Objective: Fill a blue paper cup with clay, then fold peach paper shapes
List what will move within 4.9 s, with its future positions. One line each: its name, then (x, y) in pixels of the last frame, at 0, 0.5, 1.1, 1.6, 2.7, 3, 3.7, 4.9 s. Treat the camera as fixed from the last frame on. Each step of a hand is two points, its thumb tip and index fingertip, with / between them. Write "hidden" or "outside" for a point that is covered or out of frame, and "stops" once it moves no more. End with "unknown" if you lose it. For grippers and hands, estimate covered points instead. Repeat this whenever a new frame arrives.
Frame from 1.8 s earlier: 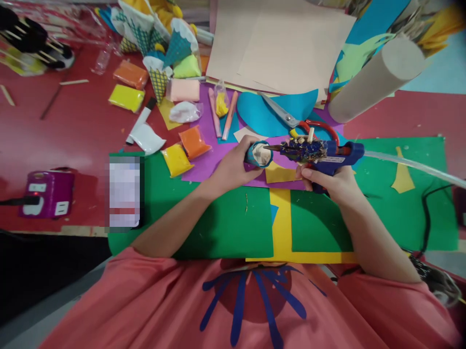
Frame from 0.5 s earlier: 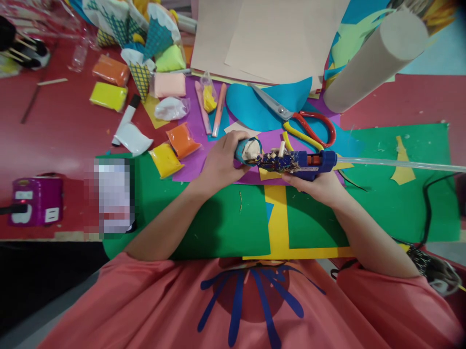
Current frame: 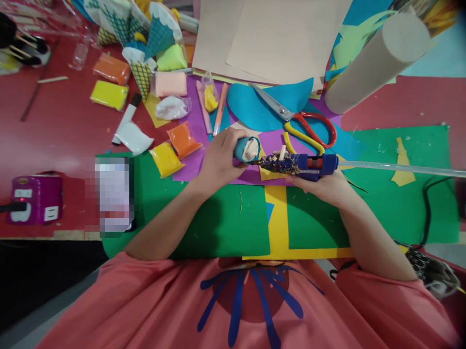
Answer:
blue paper cone with pale filling: (248, 149) (247, 147) (249, 151) (252, 156) (249, 163) (247, 153) (251, 159) (254, 161)
dark blue hot glue gun: (302, 165) (306, 162) (313, 159) (315, 160) (322, 162) (336, 156) (307, 164) (311, 164)
left hand: (243, 158)/(248, 137) (245, 157)/(247, 137) (248, 160)/(249, 142) (250, 165)/(255, 146) (254, 175)/(257, 152) (251, 162)/(252, 143) (252, 168)/(258, 151) (254, 171)/(259, 150)
right hand: (283, 177)/(293, 179) (287, 172)/(292, 170) (289, 168)/(299, 171) (287, 169)/(295, 165) (291, 173)/(297, 172) (299, 167)/(305, 167) (287, 174)/(288, 169) (286, 175)/(287, 172)

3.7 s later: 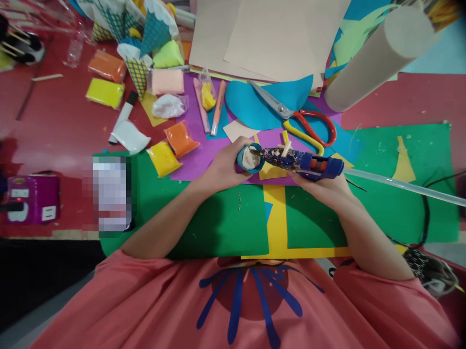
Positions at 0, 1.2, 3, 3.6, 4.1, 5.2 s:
dark blue hot glue gun: (306, 163) (310, 163) hidden (415, 155) stops
left hand: (251, 168)/(257, 150) (253, 170)/(257, 149) (256, 166)/(255, 145) (251, 168)/(256, 147) (257, 167)/(255, 155) (258, 174)/(258, 146)

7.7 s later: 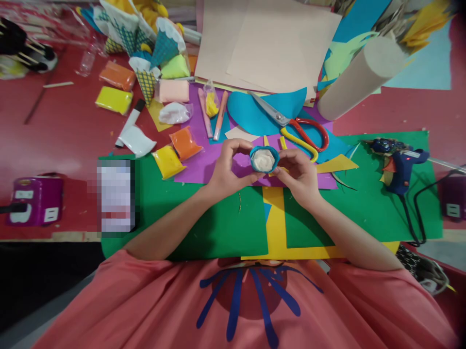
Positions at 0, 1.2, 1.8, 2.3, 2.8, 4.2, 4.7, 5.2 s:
blue paper cone with pale filling: (264, 160) (266, 163) (260, 160) (249, 154) (237, 152) stops
peach paper sheet: (282, 45) (282, 45) (282, 45) (282, 45) (282, 45) (255, 58) (292, 122) (299, 128)
yellow paper scrap: (332, 165) (332, 165) (332, 165) (332, 165) (320, 167) (326, 158) (344, 149) (344, 149)
left hand: (264, 178)/(250, 148) (265, 178)/(268, 150) (263, 177)/(262, 145) (252, 165)/(254, 135) (234, 154)/(245, 136) (242, 38)/(240, 53) (295, 191)/(309, 183) (234, 166)/(237, 143)
right hand: (272, 170)/(275, 159) (269, 178)/(269, 154) (274, 168)/(276, 157) (310, 147)/(308, 173) (267, 187)/(264, 173) (270, 178)/(271, 155) (314, 146)/(314, 120) (330, 136)/(331, 124)

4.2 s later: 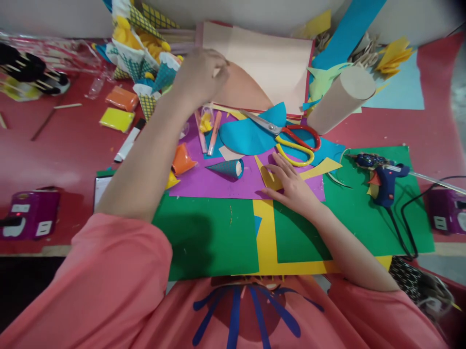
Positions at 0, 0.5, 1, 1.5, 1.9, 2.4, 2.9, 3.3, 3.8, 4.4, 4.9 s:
blue paper cone with pale filling: (229, 169) (229, 169) (229, 169) (228, 174) (197, 165) (187, 160) stops
peach paper sheet: (244, 85) (273, 142) (283, 146) (293, 184) (289, 196) (260, 201) (260, 201) (260, 201) (257, 199) (257, 187) (256, 183)
yellow paper scrap: (309, 173) (317, 164) stops
left hand: (232, 69)/(231, 80) (283, 204)/(297, 196) (225, 180)/(229, 158) (220, 185)/(225, 165) (194, 172)/(196, 161) (214, 224)/(225, 205) (248, 232)/(244, 198) (245, 250)/(244, 211) (232, 240)/(238, 231) (229, 197)/(227, 197) (252, 224)/(252, 197)
right hand: (260, 192)/(262, 169) (299, 161)/(298, 138) (314, 152)/(315, 141) (323, 187)/(325, 176) (319, 198)/(322, 185) (311, 192)/(311, 178) (303, 154)/(301, 137) (288, 186)/(282, 160) (277, 241)/(265, 230) (268, 223)/(252, 209) (263, 211)/(252, 196)

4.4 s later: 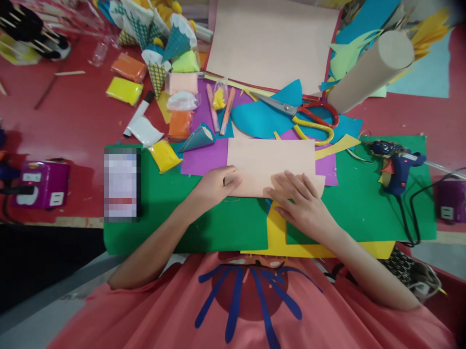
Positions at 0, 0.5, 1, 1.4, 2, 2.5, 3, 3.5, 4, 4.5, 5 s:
left hand: (241, 178)/(238, 178) (262, 205)/(263, 179) (263, 202)/(264, 177) (263, 202)/(264, 177) (264, 202)/(262, 178) (264, 203)/(263, 178) (263, 204)/(268, 181) (263, 205)/(268, 181) (270, 212)/(275, 189) (247, 216)/(248, 194) (224, 217)/(228, 194)
right hand: (279, 205)/(264, 191) (274, 194)/(263, 179) (275, 194)/(269, 176) (276, 192)/(268, 177) (275, 210)/(264, 194) (274, 210)/(264, 193) (274, 210)/(265, 193) (282, 211)/(276, 196) (293, 211)/(289, 194) (305, 209)/(303, 196) (313, 211)/(309, 195)

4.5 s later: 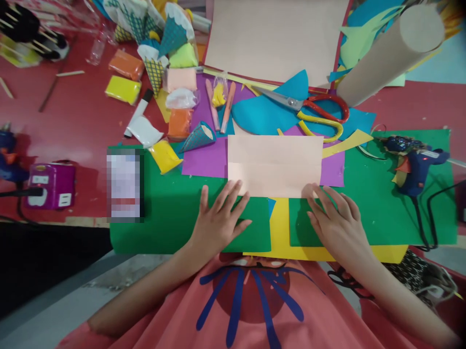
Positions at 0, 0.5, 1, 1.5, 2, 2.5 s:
peach paper sheet: (275, 166) (275, 168) (276, 165) (280, 161) (281, 139) (294, 129)
left hand: (249, 218)/(250, 194) (226, 218)/(230, 195) (217, 209)/(230, 199) (263, 179)/(277, 177) (256, 129)/(257, 134) (257, 133)/(246, 104)
right hand: (310, 210)/(308, 197) (319, 212)/(315, 196) (321, 184)/(314, 181) (315, 197)/(315, 189) (318, 148)/(317, 145) (317, 126)/(307, 132)

